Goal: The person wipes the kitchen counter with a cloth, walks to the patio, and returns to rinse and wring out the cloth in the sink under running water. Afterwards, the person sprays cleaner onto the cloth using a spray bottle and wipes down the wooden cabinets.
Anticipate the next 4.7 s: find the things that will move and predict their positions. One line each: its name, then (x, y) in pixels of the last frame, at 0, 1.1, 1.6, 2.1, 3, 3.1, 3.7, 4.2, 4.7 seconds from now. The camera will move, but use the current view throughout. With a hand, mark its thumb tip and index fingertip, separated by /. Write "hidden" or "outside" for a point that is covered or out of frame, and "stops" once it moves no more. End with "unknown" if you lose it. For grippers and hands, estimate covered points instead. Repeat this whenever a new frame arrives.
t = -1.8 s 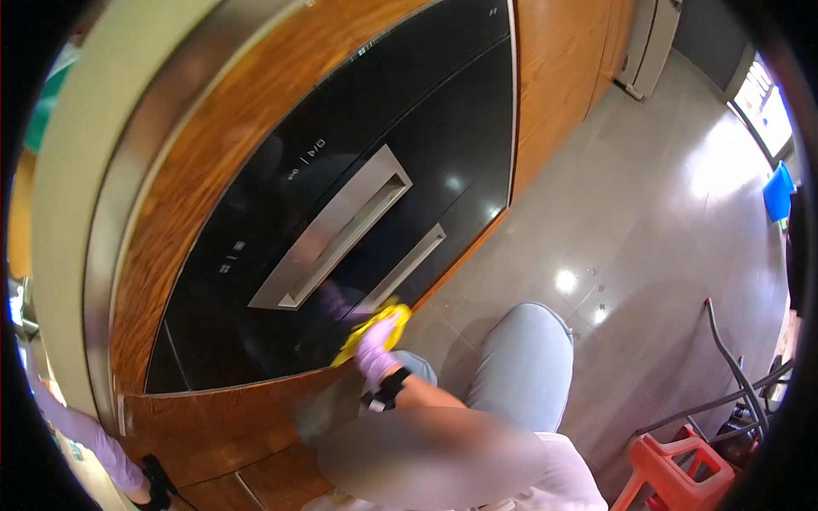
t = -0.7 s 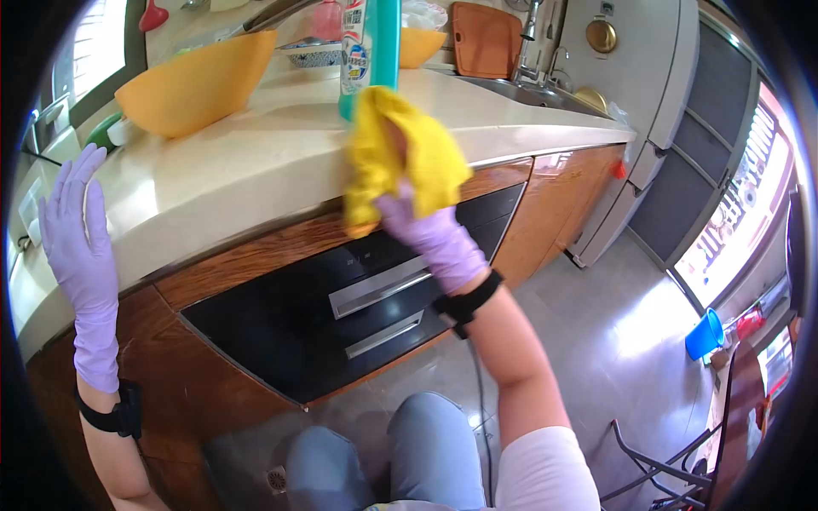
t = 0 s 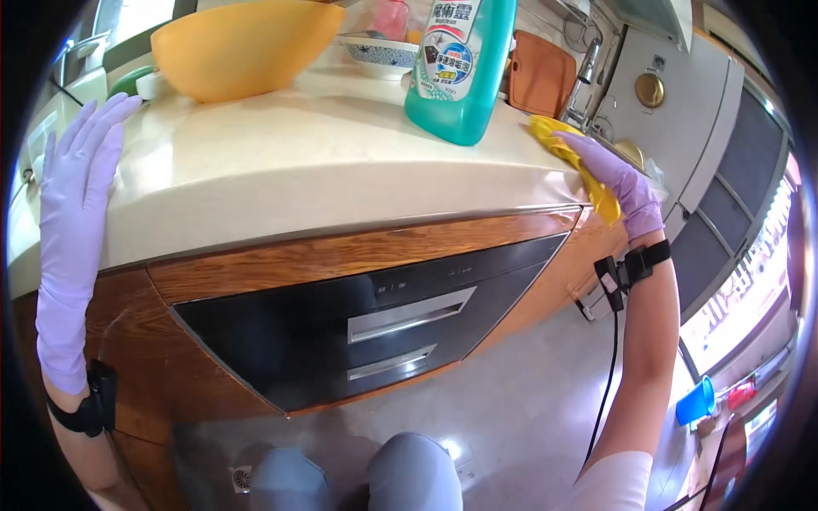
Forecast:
yellow cleaning cloth: (573, 158) (535, 113) hidden hidden (722, 226) (731, 236) (753, 262) stops
left hand: (108, 131)/(124, 99) (153, 127)/(165, 98) unknown
right hand: (563, 135)/(554, 136) (509, 100)/(512, 111) unknown

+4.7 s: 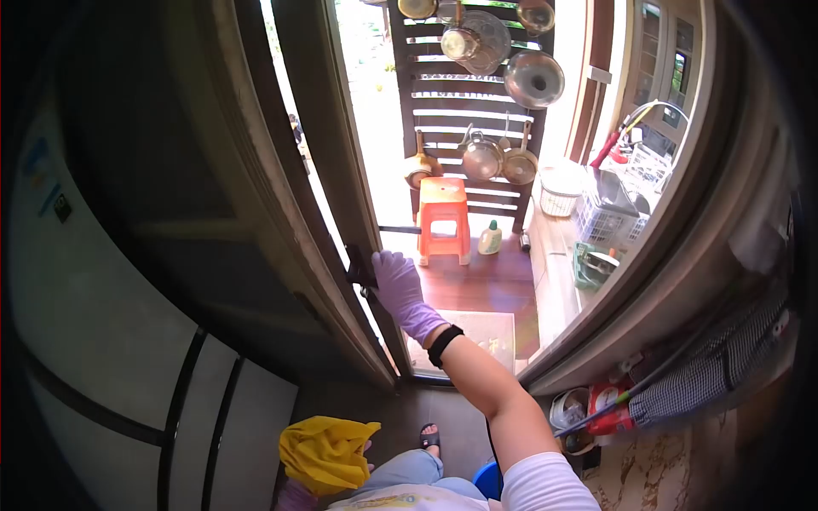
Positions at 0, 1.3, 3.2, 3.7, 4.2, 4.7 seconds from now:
yellow cleaning cloth: (326, 452) (419, 269) hidden (282, 125) (257, 132) (250, 134)
metal-framed glass door: (492, 192) (485, 137) hidden hidden hidden hidden
left hand: (315, 430)/(350, 425) (427, 263)/(411, 251) unknown
right hand: (373, 280)/(379, 256) (420, 175)/(427, 180) unknown

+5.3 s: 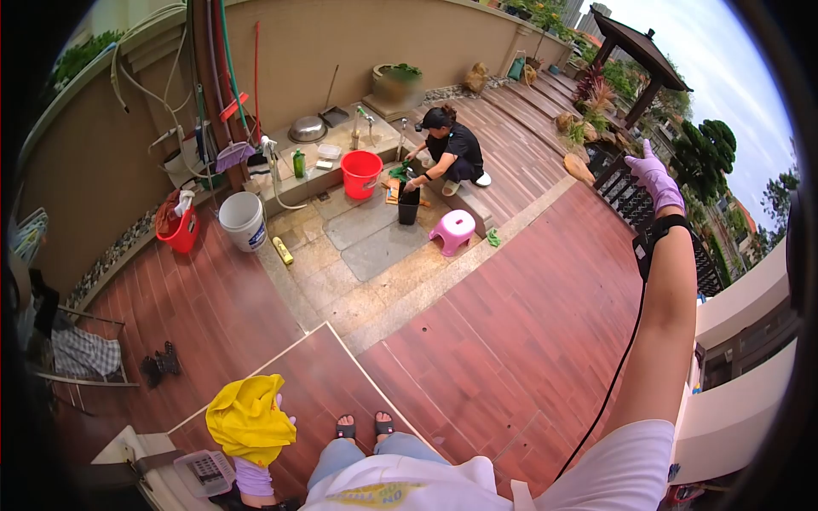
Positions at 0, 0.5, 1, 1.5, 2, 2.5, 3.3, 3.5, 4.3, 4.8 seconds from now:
yellow cleaning cloth: (249, 418) (255, 424) (255, 430) (257, 430) (267, 427) (300, 389) (264, 413) (254, 420) (255, 439) (285, 474)
left hand: (242, 409)/(258, 386) (253, 421)/(264, 394) (241, 430)/(260, 402) (260, 427)/(268, 399) (271, 423)/(279, 399) (296, 383)/(316, 363) (258, 408)/(275, 382) (292, 421)/(280, 391) (272, 435)/(268, 405) (289, 472)/(291, 440)
right hand: (626, 154)/(645, 136) (621, 147)/(638, 128) (619, 142)/(639, 126) (601, 168)/(618, 144) (470, 356)/(473, 326) (676, 378)/(689, 382) (562, 268)/(578, 244) (615, 173)/(637, 157) (591, 178)/(606, 154) (432, 362)/(423, 332)

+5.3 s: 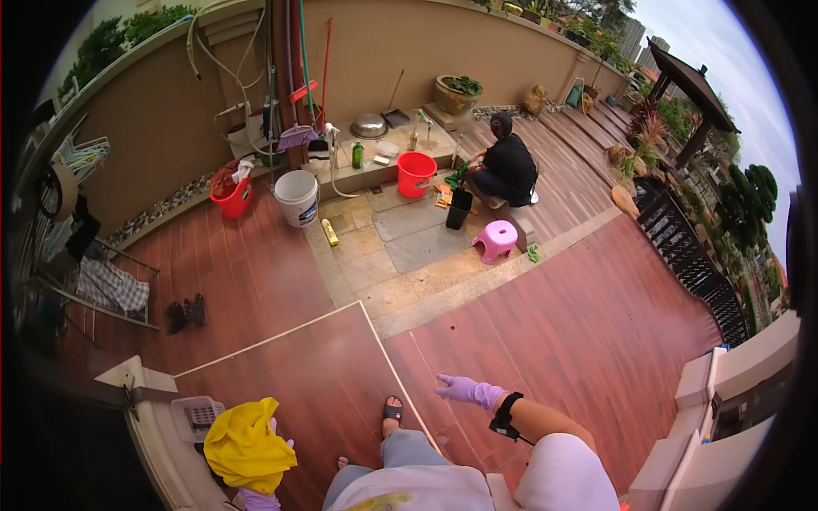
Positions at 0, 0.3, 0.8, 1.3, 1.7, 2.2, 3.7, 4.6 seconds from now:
yellow cleaning cloth: (248, 443) (211, 509) outside hidden hidden hidden hidden hidden
left hand: (239, 443)/(254, 414) (200, 502)/(207, 477) outside unknown
right hand: (434, 389)/(438, 371) (388, 433)/(391, 412) (315, 443)/(312, 427) (252, 497)/(249, 491) unknown

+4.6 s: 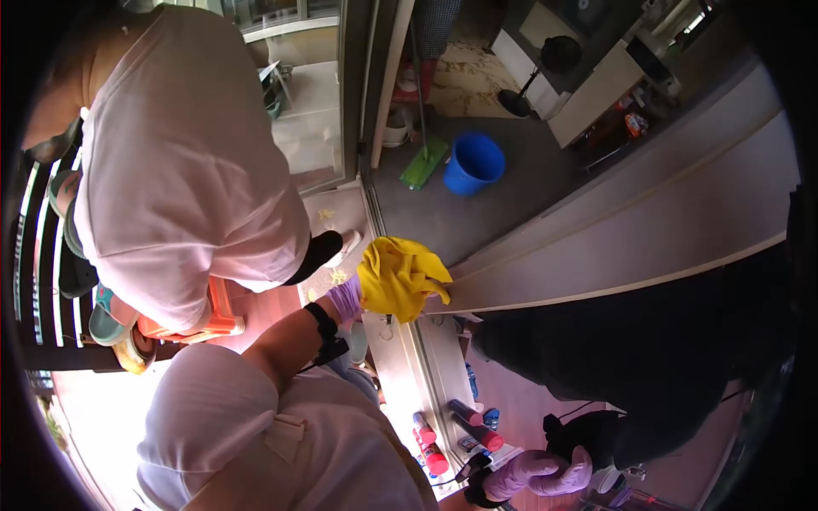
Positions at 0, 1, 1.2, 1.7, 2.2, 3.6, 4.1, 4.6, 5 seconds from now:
yellow cleaning cloth: (401, 276) (363, 237) (358, 231) (404, 217) (555, 165) (688, 247) (706, 293) (703, 340) (698, 353)
left hand: (419, 294)/(433, 275) (369, 233)/(374, 219) (361, 229)/(368, 217) (411, 220)/(420, 217) (572, 168)/(574, 171) (691, 246)/(689, 256) (705, 299)/(708, 303) (706, 339)/(706, 346) (700, 354)/(700, 358)
right hand: (556, 474)/(583, 464) (426, 326)/(431, 313) (405, 300)/(409, 288) (427, 245)/(434, 237) (608, 207)/(613, 205) (686, 269)/(687, 268) (700, 317)/(700, 319) (693, 384)/(692, 390) (687, 388)/(686, 388)

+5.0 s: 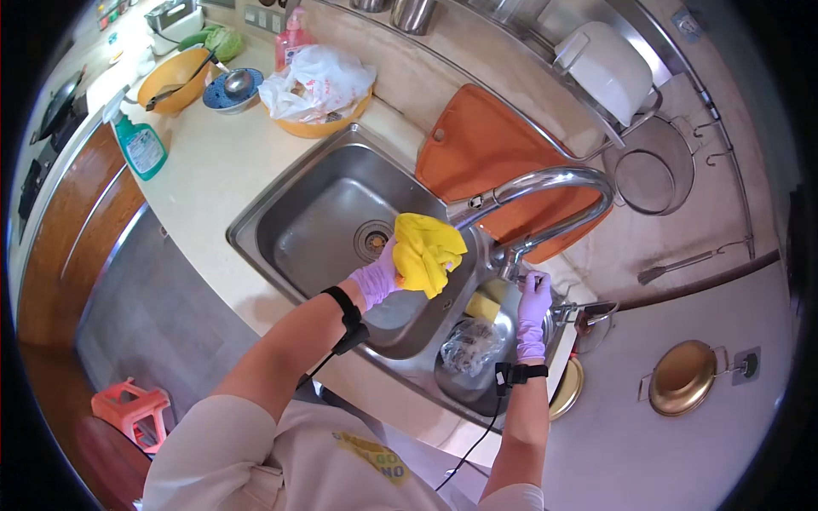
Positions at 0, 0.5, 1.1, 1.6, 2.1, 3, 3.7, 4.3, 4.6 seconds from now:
yellow cleaning cloth: (426, 253) (422, 242) (397, 238) (408, 247) (414, 248) (420, 208) (386, 213) (337, 242) (375, 283)
left hand: (415, 221)/(442, 226) (416, 217)/(436, 225) (395, 221)/(390, 223) (413, 213)/(425, 228) (419, 215)/(430, 236) (414, 195)/(405, 190) (384, 227)/(395, 221) (351, 257)/(351, 238) (377, 279)/(382, 274)
right hand: (531, 271)/(531, 274) (485, 274)/(507, 272) (408, 235)/(397, 231) (537, 277)/(542, 282) (539, 270)/(538, 277) (537, 272)/(533, 278) (531, 278)/(545, 283) (538, 270)/(537, 277) (537, 273)/(537, 280)

